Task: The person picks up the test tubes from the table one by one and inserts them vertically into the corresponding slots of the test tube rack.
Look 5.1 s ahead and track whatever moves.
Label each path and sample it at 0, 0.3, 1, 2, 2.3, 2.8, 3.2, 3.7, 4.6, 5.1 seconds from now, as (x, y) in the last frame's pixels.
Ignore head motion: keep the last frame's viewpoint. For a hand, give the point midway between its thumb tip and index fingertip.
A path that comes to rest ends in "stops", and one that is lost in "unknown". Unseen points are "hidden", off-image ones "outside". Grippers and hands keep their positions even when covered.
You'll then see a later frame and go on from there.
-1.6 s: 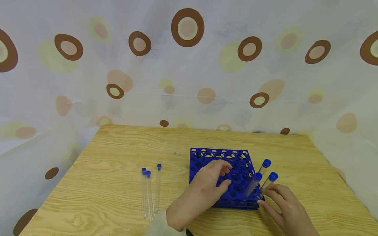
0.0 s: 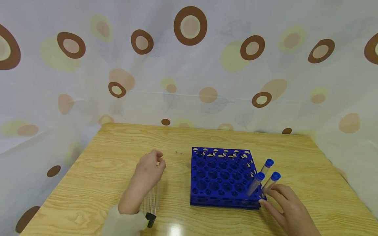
clear test tube with blue cap: (159, 189) (159, 189) (159, 189) (167, 188) (170, 189) (173, 181) (174, 171) (185, 165) (225, 160) (241, 161)
left hand: (170, 157) (168, 161) (166, 169) (174, 177) (177, 180) (180, 167) (181, 158) (192, 151) (230, 150) (246, 153)

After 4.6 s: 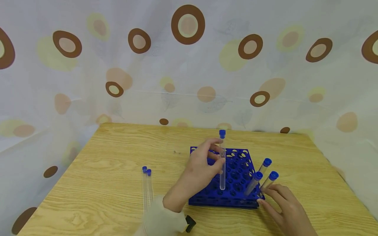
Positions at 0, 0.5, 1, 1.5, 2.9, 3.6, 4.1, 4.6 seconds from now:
clear test tube with blue cap: (223, 160) (239, 160) (247, 163) (247, 167) (247, 173) stops
left hand: (228, 149) (244, 153) (251, 158) (251, 162) (248, 169) (219, 155) (195, 153) (168, 152)

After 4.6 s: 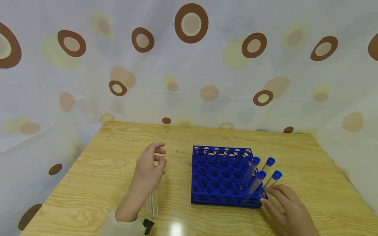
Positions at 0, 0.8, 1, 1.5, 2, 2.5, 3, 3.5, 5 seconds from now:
clear test tube with blue cap: (154, 198) (154, 198) (154, 198) (156, 193) (160, 192) (162, 192) (163, 192) (167, 190) (195, 164)
left hand: (171, 151) (158, 166) (158, 170) (160, 176) (164, 179) (167, 178) (168, 178) (174, 174) (202, 149)

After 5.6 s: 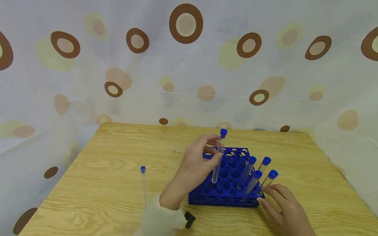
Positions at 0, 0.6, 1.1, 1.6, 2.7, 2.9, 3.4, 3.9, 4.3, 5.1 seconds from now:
clear test tube with blue cap: (219, 157) (239, 151) (243, 153) (243, 157) (243, 160) stops
left hand: (225, 145) (243, 143) (247, 146) (247, 150) (245, 157) (243, 156) (229, 154) (203, 155) (186, 162) (155, 165)

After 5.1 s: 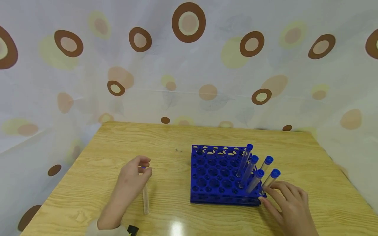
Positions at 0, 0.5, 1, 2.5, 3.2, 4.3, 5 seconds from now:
clear test tube with blue cap: (145, 192) (145, 192) (145, 189) (155, 187) (177, 167) (216, 146) (235, 142)
left hand: (157, 163) (148, 172) (150, 179) (163, 179) (184, 159) (222, 141) (239, 139)

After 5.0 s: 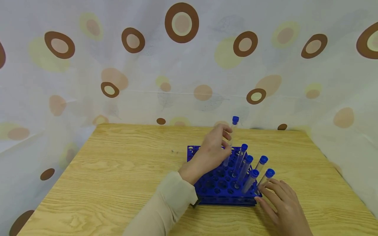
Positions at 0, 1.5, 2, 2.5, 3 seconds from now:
clear test tube with blue cap: (230, 142) (238, 147) stops
left hand: (234, 139) (242, 149) (241, 152) (239, 151) unknown

